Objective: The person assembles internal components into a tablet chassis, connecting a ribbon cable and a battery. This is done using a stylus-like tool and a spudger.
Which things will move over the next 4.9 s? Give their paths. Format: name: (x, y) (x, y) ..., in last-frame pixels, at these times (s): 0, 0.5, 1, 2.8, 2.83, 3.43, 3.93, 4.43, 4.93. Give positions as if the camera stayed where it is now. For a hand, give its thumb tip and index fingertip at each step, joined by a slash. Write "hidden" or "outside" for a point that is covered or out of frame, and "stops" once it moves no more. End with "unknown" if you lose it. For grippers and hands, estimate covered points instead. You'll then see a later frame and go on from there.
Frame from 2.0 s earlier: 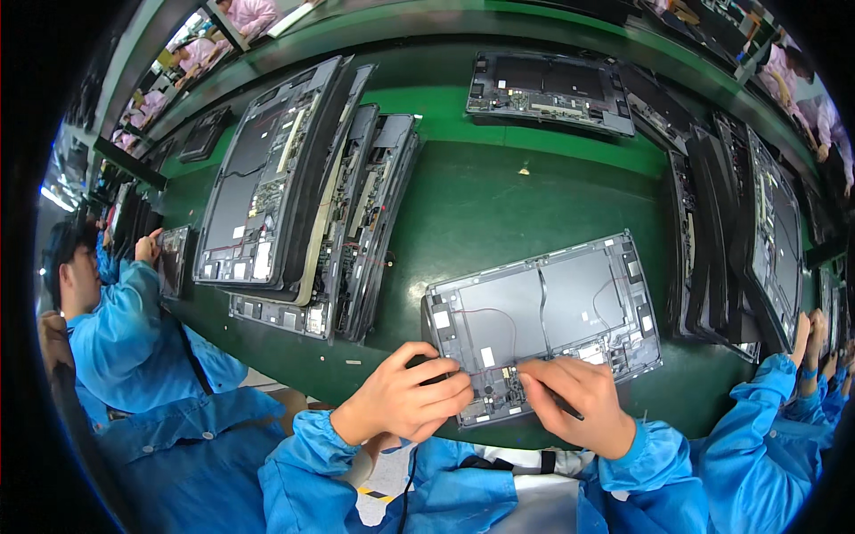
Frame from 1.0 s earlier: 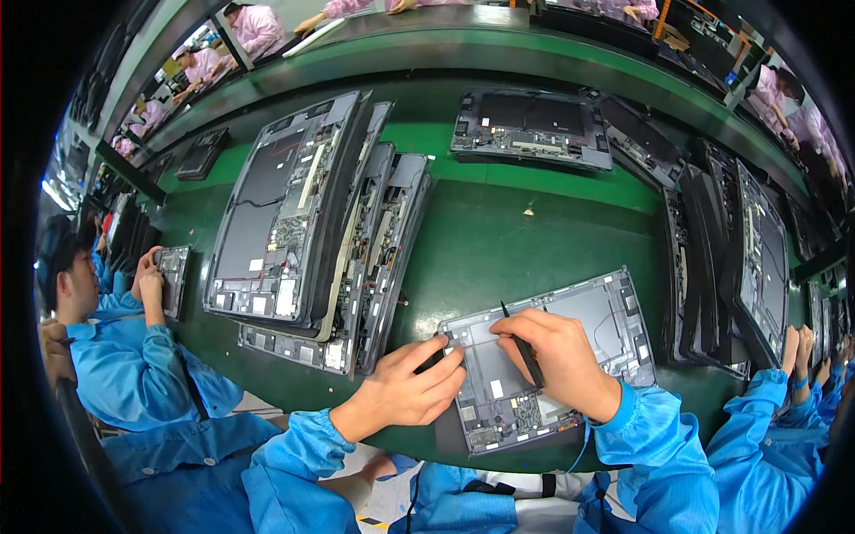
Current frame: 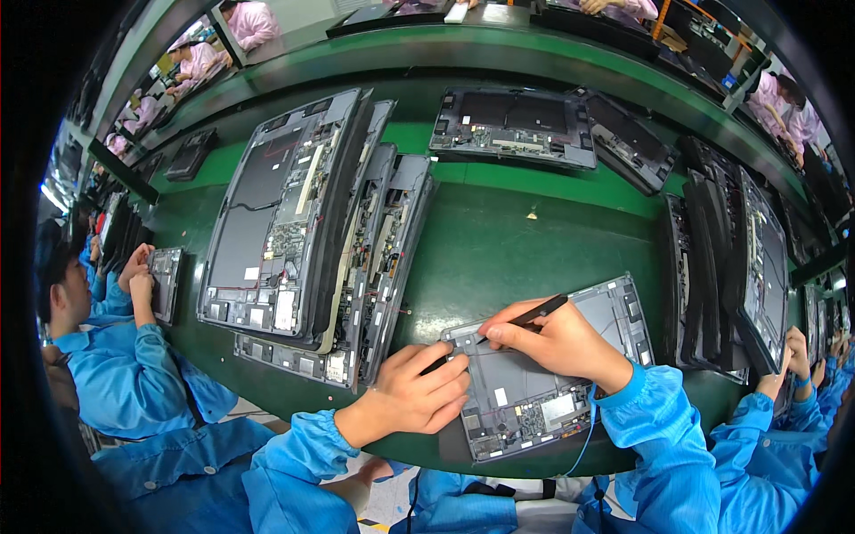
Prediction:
black stylus tool: (529, 316) (515, 336) (516, 337) (554, 390) (554, 385) (544, 394) (538, 405) (539, 415) (569, 420)
left hand: (457, 395)/(464, 378) (452, 397)/(459, 381) (452, 396)/(459, 380) (473, 420)/(484, 381) (472, 421)/(485, 382) (466, 419)/(484, 390) (465, 417)/(481, 390) (468, 427)/(486, 397) (470, 438)/(489, 407)
right hand: (490, 334)/(484, 330) (481, 355)/(476, 344) (481, 354)/(478, 345) (512, 384)/(511, 377) (513, 382)/(512, 376) (509, 394)/(507, 386) (502, 403)/(502, 394) (509, 411)/(510, 407) (541, 409)/(540, 403)

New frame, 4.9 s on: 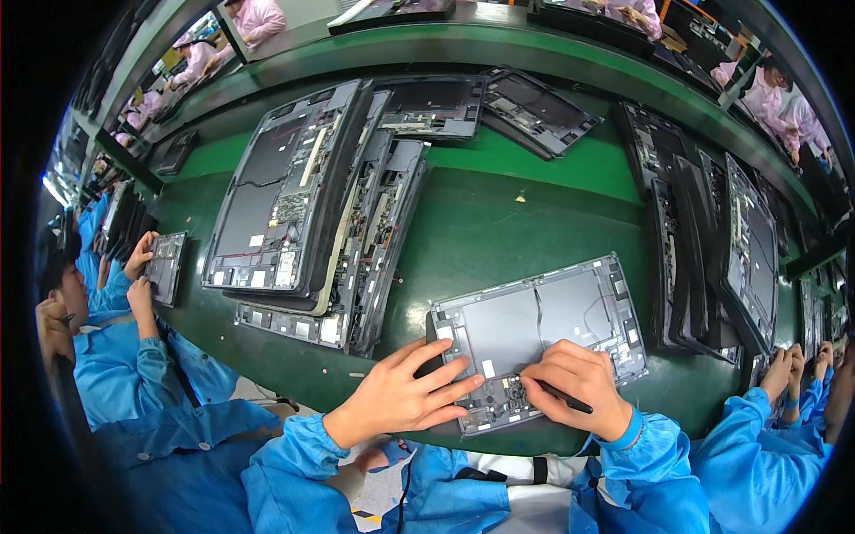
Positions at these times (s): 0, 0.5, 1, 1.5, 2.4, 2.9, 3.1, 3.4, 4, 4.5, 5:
black stylus tool: (558, 395) (561, 394) (611, 412) (601, 399) hidden hidden hidden hidden hidden hidden hidden
open gray tablet chassis: (538, 343) (538, 343) (527, 280) (553, 133) (597, 139) stops
open gray tablet chassis: (538, 112) (538, 112) (538, 112) (538, 112) (460, 104) (466, 96) (472, 106) (470, 94) (500, 113) (518, 349) (533, 336)
left hand: (462, 415)/(480, 382) (445, 394)/(408, 349) (429, 321)/(386, 255) (494, 124)/(465, 106) (446, 128)/(392, 127) (434, 101)/(438, 101) (453, 108)/(453, 109) (441, 88)/(438, 99) (444, 132)/(452, 127) (542, 411)/(540, 389) (476, 412)/(436, 360)
right hand: (531, 384)/(529, 377) (530, 379)/(533, 377) (576, 383)/(582, 381) (577, 382)/(575, 380) (549, 370)/(557, 368) (528, 371)/(534, 371) (537, 360)/(545, 362) (754, 322)/(761, 320) (607, 349)/(610, 335) (625, 358)/(616, 354) (637, 334)/(627, 324)

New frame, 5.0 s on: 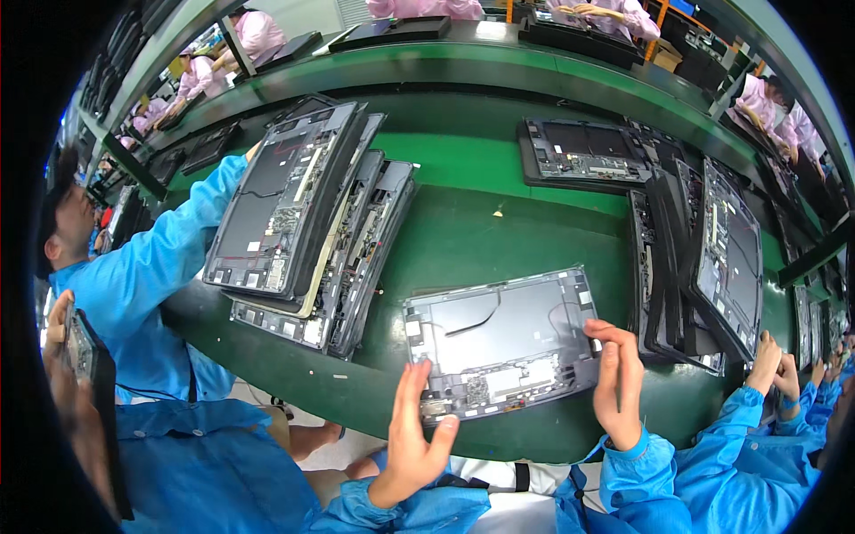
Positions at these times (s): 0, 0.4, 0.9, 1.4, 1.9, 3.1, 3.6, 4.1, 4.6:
black stylus tool: hidden (581, 402) (524, 428) (554, 394) (553, 393) (508, 354) (492, 359) (479, 318) (482, 320)
open gray tablet chassis: (502, 343) (520, 340) stops
left hand: (449, 416)/(412, 364) (467, 399)/(462, 380) (482, 390)/(482, 382) (475, 365)/(475, 357) (461, 390)/(470, 374) (421, 370)/(440, 358) (423, 362)/(436, 352) stops
right hand: (611, 343)/(601, 333) (544, 382)/(541, 357) (507, 403)/(504, 389) (526, 381)/(527, 379) (522, 380)/(523, 378) (494, 338)/(490, 327) (466, 343)/(456, 321) (458, 337)/(456, 334) (460, 333)/(462, 328)

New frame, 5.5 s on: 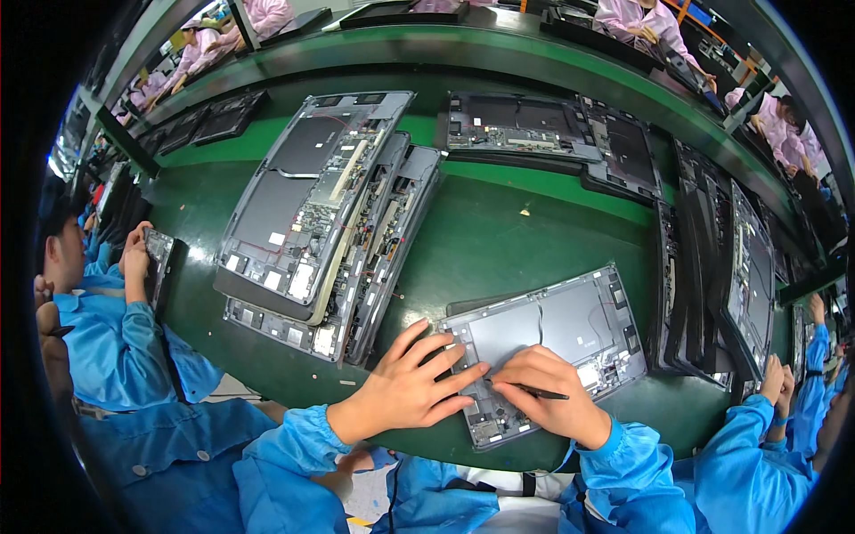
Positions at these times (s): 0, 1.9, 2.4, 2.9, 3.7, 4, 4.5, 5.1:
black stylus tool: (532, 390) (526, 418) (543, 414) (541, 407) (561, 419) (571, 448) (565, 433) (561, 424)
open gray tablet chassis: (542, 354) (542, 354) (542, 354) (542, 354) (534, 323) (393, 166) (328, 196) (328, 196)
left hand: (468, 402)/(486, 372) (458, 398)/(478, 373) (463, 424)/(480, 390) (456, 421)/(474, 394) (463, 358)/(435, 303) (261, 279)/(241, 230) (484, 406)/(409, 353) (510, 156)/(465, 151)
right hand: (501, 387)/(502, 379) (498, 404)/(497, 397) (520, 396)/(519, 388) (520, 393)/(522, 386) (532, 387)/(532, 391) (545, 415)/(545, 411) (539, 404)/(540, 402) (537, 404)/(542, 404)

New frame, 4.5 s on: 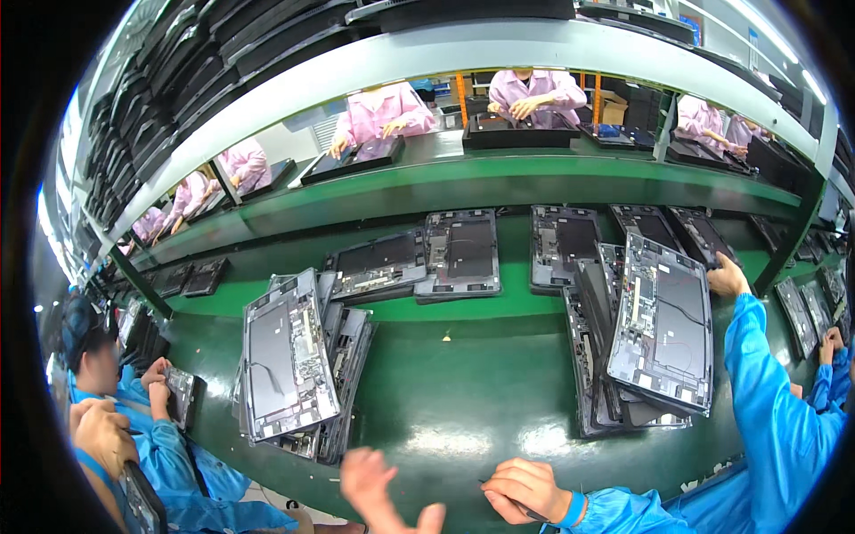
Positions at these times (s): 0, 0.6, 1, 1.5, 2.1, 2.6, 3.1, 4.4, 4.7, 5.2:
black stylus tool: (518, 505) (511, 498) (499, 492) (540, 469) (614, 467) (563, 444) (489, 517) (491, 510) (450, 465) (454, 467)
open gray tablet chassis: (462, 251) (462, 251) (457, 248) (460, 279) (484, 463) (470, 475) (480, 469) stops
left hand: (428, 496)/(344, 463) (434, 282)/(397, 288) (448, 273)/(426, 276) (432, 301)/(405, 285) outside outside/(445, 513) (441, 503)/(438, 491) (417, 497)/(411, 488) (416, 497)/(407, 477) (413, 492)/(407, 473)
right hand: (488, 487)/(485, 485) (484, 487)/(486, 486) (477, 484)/(478, 483) (511, 453)/(508, 454) (586, 456)/(575, 463) (535, 435)/(528, 435) (463, 510)/(458, 501) (465, 499)/(462, 492) (440, 465)/(433, 441) (452, 464)/(437, 444)

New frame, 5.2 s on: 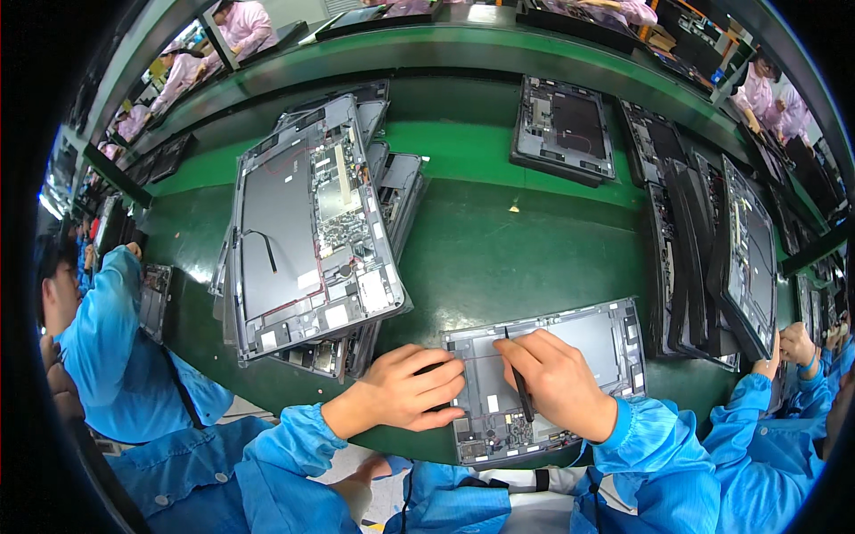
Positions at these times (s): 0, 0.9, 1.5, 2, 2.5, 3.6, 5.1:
black stylus tool: (518, 378) (519, 340) (513, 352) (514, 370) (527, 408) (537, 410) (568, 438)
left hand: (457, 407)/(455, 384) (457, 398)/(459, 384) (446, 393)/(457, 383) (445, 392)/(457, 381) (470, 417)/(475, 377) (463, 441)/(474, 399) (473, 446)/(483, 416)
right hand: (513, 373)/(501, 346) (485, 354)/(479, 344) (485, 362)/(486, 354) (493, 370)/(495, 364) (500, 406)/(502, 401) (502, 416)/(497, 406) (536, 426)/(535, 418)

